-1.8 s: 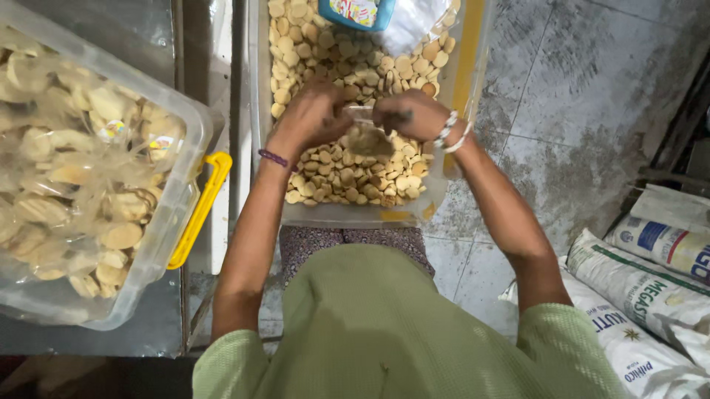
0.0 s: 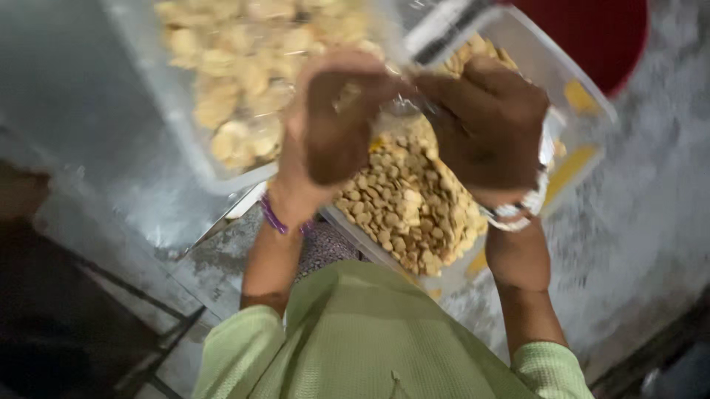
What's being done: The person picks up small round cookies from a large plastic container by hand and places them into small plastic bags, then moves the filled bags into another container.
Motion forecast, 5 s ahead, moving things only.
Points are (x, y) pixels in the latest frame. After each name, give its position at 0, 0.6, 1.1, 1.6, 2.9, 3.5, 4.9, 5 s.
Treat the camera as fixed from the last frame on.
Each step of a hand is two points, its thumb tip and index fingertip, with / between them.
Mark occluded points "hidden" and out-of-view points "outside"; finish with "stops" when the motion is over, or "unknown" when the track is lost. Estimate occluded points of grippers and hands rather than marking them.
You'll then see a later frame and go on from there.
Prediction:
small clear plastic cookie bag: hidden hidden hidden hidden (432, 194) (432, 151) (403, 151) (397, 152)

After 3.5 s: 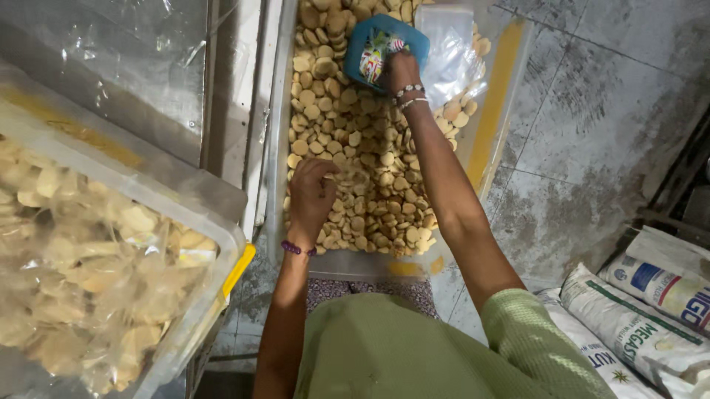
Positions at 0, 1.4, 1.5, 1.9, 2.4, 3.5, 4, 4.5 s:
small clear plastic cookie bag: (347, 181) (318, 195) (313, 199) (311, 194) (324, 203) (347, 203) (356, 206) (350, 200)
handful of round cookies: hidden hidden hidden hidden (379, 204) (387, 217) (369, 214) hidden
left hand: (327, 178)/(335, 169) (304, 209)/(306, 186) (299, 208)/(302, 184) (294, 203)/(298, 179) (304, 213)/(312, 191) (331, 208)/(336, 189) (345, 214)/(351, 189) (329, 206)/(335, 183)
right hand: (386, 69)/(387, 63) (329, 193)/(337, 157) (332, 189)/(333, 158) (334, 180)/(329, 160) (392, 189)/(375, 183) (397, 201)/(381, 188) (373, 203)/(360, 197) (366, 193)/(365, 184)

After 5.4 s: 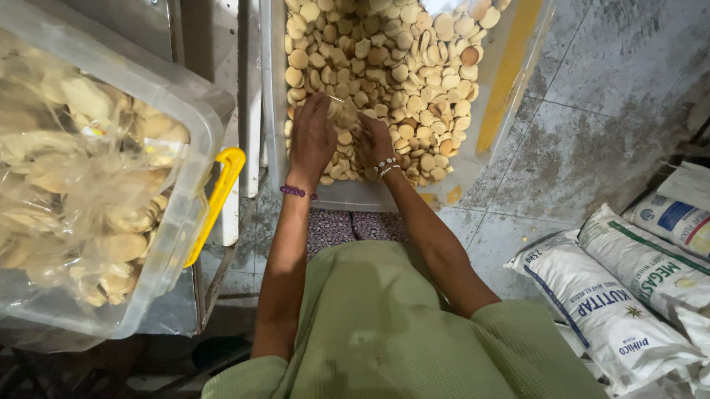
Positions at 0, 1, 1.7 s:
small clear plastic cookie bag: (344, 116) (355, 114) (386, 140)
left hand: (323, 126)/(325, 97) (336, 125)/(340, 94) (360, 113)/(350, 125)
right hand: (356, 132)/(361, 121) (397, 120)/(385, 103) (386, 127)/(393, 133)

